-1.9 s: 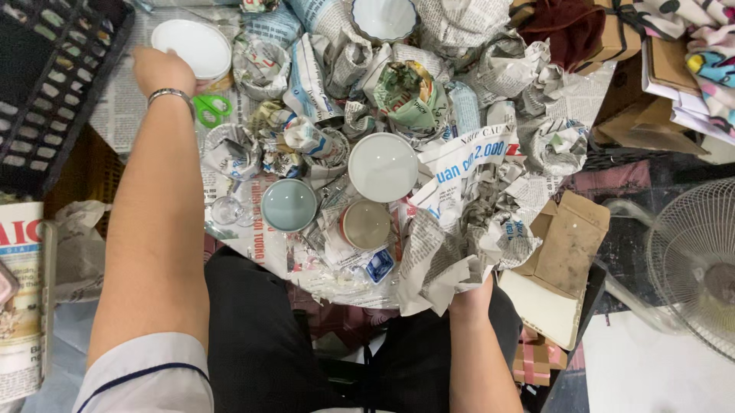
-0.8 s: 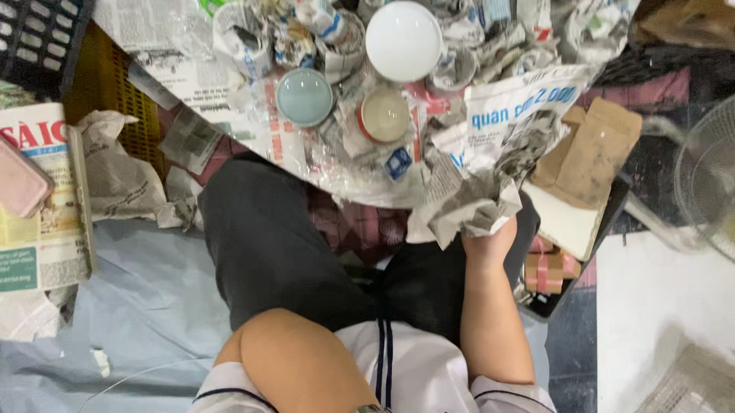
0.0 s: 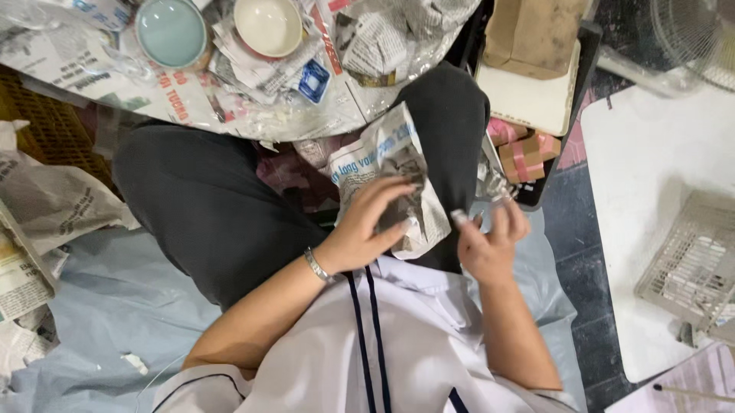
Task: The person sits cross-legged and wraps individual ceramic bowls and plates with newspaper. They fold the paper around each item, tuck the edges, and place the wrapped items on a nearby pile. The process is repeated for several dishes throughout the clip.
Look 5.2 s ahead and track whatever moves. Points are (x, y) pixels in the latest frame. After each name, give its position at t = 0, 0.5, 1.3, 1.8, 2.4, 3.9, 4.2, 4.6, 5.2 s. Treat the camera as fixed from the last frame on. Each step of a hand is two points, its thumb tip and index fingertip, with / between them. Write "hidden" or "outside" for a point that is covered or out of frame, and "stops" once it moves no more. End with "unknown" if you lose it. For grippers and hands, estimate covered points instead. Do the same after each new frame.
newspaper sheet with blue 'quan 2.000' headline: (388, 178) (424, 197) (427, 205) (425, 197) (429, 196) (419, 208) (427, 208) (429, 181) (429, 174)
left hand: (413, 223)/(417, 182) (427, 263)/(428, 202) (369, 190)/(372, 199) (372, 191)/(379, 196) (389, 183)/(383, 163) (392, 229)/(428, 238) (381, 253)/(424, 239) (401, 188)/(392, 201) (406, 195)/(404, 191)
right hand: (475, 218)/(456, 214) (451, 291)/(457, 217) (487, 213)/(477, 211) (497, 189)/(481, 191) (487, 184)/(494, 170) (476, 230)/(448, 219) (469, 251)/(454, 243) (467, 186)/(470, 197) (468, 158)/(478, 172)

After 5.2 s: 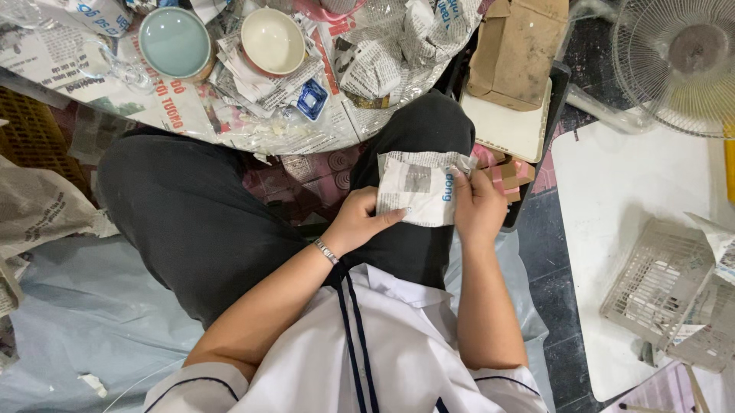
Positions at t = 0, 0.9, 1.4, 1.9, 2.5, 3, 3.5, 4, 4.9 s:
newspaper sheet with blue 'quan 2.000' headline: (420, 188) (432, 187) (431, 189) (419, 228) (419, 218) (419, 223) (426, 228) (422, 226) (392, 212)
left hand: (399, 207)/(396, 203) (394, 193)/(377, 209) (397, 192)/(370, 190) (397, 222)/(395, 187) (393, 218)/(399, 202) (400, 224)/(410, 208) (396, 240)/(416, 231) (393, 254)/(418, 250) (398, 235)/(376, 172)
right hand: (456, 174)/(466, 188) (449, 224)/(453, 208) (448, 192)/(457, 184) (447, 221)/(446, 214) (442, 223)/(451, 172) (448, 232)/(431, 213) (440, 227)/(438, 208) (442, 245)/(435, 239) (427, 220)/(436, 211)

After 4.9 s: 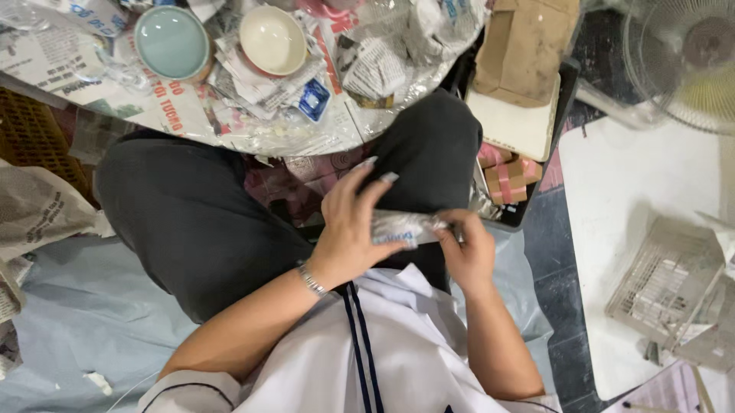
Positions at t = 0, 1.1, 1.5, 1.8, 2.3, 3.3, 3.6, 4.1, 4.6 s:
newspaper sheet with blue 'quan 2.000' headline: (408, 228) (219, 35) (249, 43) (268, 58) (260, 75) stops
small red bowl with cream interior: (273, 40) (291, 57) (303, 68) (338, 33) (283, 51) stops
newspaper sheet with blue 'Xây dựng' headline: (376, 69) (376, 69) (376, 69) (376, 69) (376, 69) (368, 54) (363, 54) (374, 60) (344, 128)
left hand: (408, 242)/(387, 178) (209, 77)/(226, 75) (234, 70)/(245, 70) (255, 82)/(228, 73) (240, 84)/(204, 55) (266, 95)/(259, 71) (280, 104)/(267, 70) (278, 114)/(268, 87) (326, 140)/(314, 109)
right hand: (436, 224)/(446, 215) (304, 98)/(298, 58) (317, 85)/(315, 70) (346, 69)/(351, 63) (294, 90)/(283, 72) (347, 96)/(367, 18) (349, 100)/(359, 31) (399, 59)/(401, 32) (390, 114)/(357, 117)

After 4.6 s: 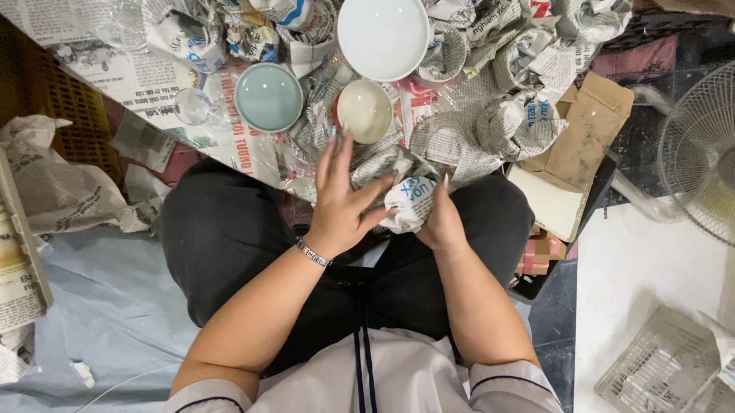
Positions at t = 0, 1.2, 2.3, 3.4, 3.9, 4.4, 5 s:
newspaper sheet with blue 'Xây dựng' headline: (402, 193) (369, 218) (388, 212) (364, 211) (369, 207) (420, 233) (480, 307)
small white ceramic dish: hidden (366, 220) hidden (64, 146) outside outside hidden
left hand: (392, 209)/(390, 181) (305, 165)/(317, 165) (372, 216)/(352, 201) (61, 167)/(70, 145) outside/(29, 3) (62, 88)/(34, 61) (444, 325)/(485, 313)
right hand: (440, 180)/(408, 175) (386, 223)/(376, 198) (400, 225)/(397, 193) (409, 194)/(404, 185) (426, 195)/(420, 182) (468, 231)/(476, 215) (480, 309)/(526, 279)

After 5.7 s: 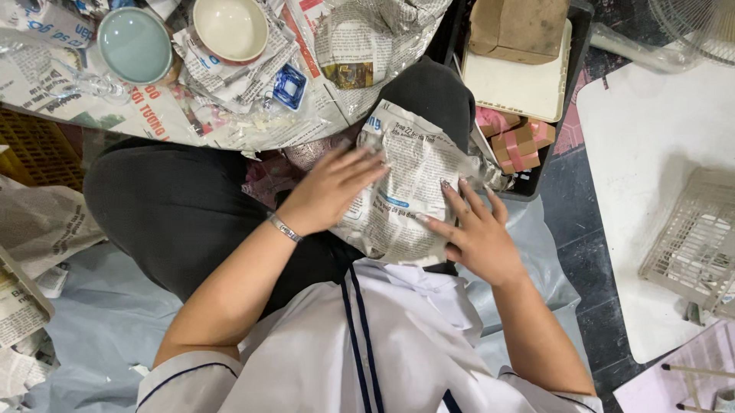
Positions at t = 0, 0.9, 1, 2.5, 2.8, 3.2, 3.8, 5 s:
newspaper sheet with blue 'Xây dựng' headline: (408, 184) (425, 198) (423, 193) (420, 182) (418, 179) (409, 189) (410, 184) (413, 182)
left hand: (366, 194)/(393, 169) (363, 237)/(389, 213) (372, 249)/(392, 210) (396, 153)/(382, 127) (382, 146)/(380, 121) (369, 143)/(364, 123) (396, 163)/(391, 169) (421, 206)/(419, 166)
right hand: (449, 255)/(428, 223) (455, 242)/(450, 220) (452, 245)/(456, 214) (465, 174)/(475, 170) (469, 174)/(491, 171) (448, 190)/(432, 167) (447, 186)/(455, 154) (452, 178)/(467, 145)

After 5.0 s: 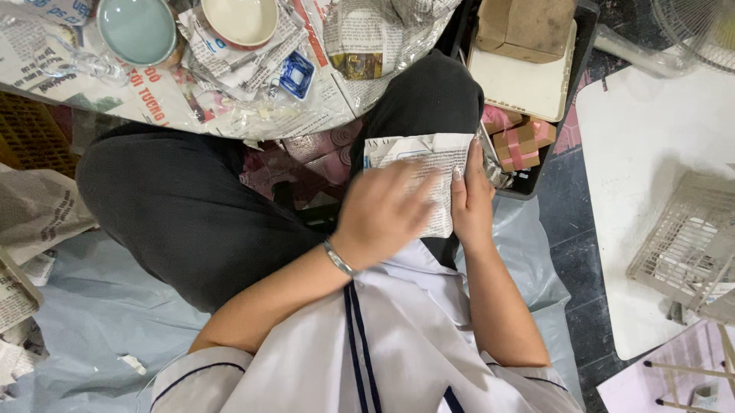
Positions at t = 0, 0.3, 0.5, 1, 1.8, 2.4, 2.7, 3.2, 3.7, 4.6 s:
newspaper sheet with blue 'Xây dựng' headline: (418, 181) (423, 183) (426, 182) (424, 181) (422, 186) (417, 216) (416, 220) (416, 205) (415, 186) (422, 201)
left hand: (426, 206)/(426, 167) (428, 230)/(424, 163) (424, 233)/(419, 158) (429, 269)/(439, 204) (432, 256)/(452, 215) (393, 235)/(425, 238) (383, 242)/(418, 247) (392, 251)/(405, 239) (383, 181)/(372, 193) (422, 265)/(429, 251)
right hand: (457, 178)/(474, 145) (454, 182)/(492, 159) (465, 184)/(493, 164) (471, 215)/(463, 213) (465, 173)/(483, 160) (458, 279)/(465, 232) (499, 218)/(450, 217) (443, 244)/(436, 229) (438, 170)/(461, 180) (437, 228)/(423, 217)

